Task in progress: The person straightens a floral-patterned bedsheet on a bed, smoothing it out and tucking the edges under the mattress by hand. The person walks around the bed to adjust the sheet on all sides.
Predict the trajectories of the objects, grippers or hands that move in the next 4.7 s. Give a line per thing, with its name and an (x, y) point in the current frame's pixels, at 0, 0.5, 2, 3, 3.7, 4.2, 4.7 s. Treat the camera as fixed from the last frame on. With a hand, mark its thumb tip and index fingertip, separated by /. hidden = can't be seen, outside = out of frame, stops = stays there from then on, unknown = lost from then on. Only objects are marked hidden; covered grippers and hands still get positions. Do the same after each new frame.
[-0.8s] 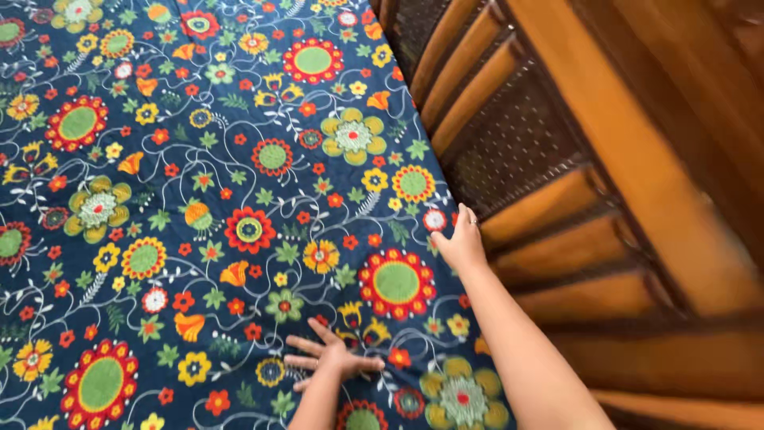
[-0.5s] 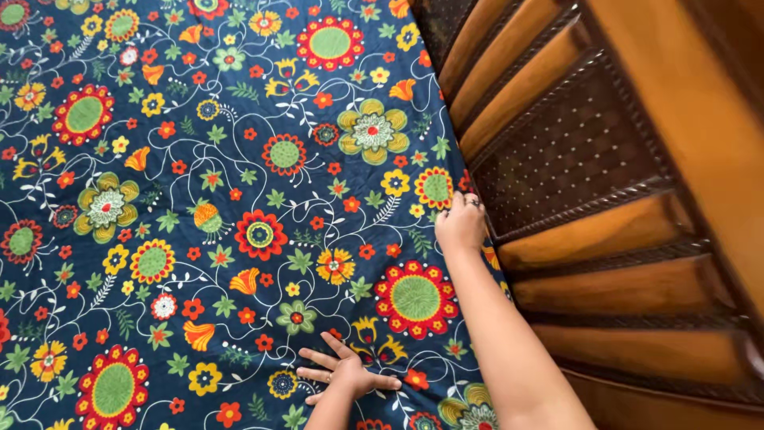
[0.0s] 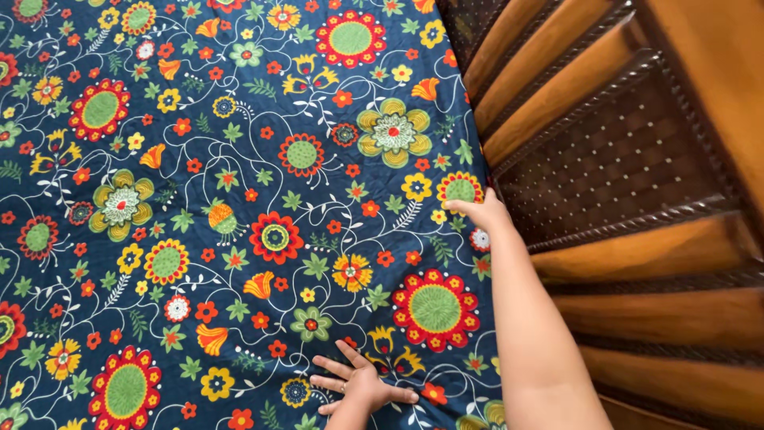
navy floral bedsheet: (248, 203) (244, 207) (250, 213) (241, 290) (252, 261) (97, 173) (97, 173)
left hand: (420, 398)/(333, 346) (419, 397)/(331, 350) (418, 399)/(331, 347) outside outside outside outside
right hand: (448, 207)/(484, 193) (446, 183)/(460, 190) (408, 252)/(458, 210) outside outside (414, 365)/(443, 346) outside/(187, 408)

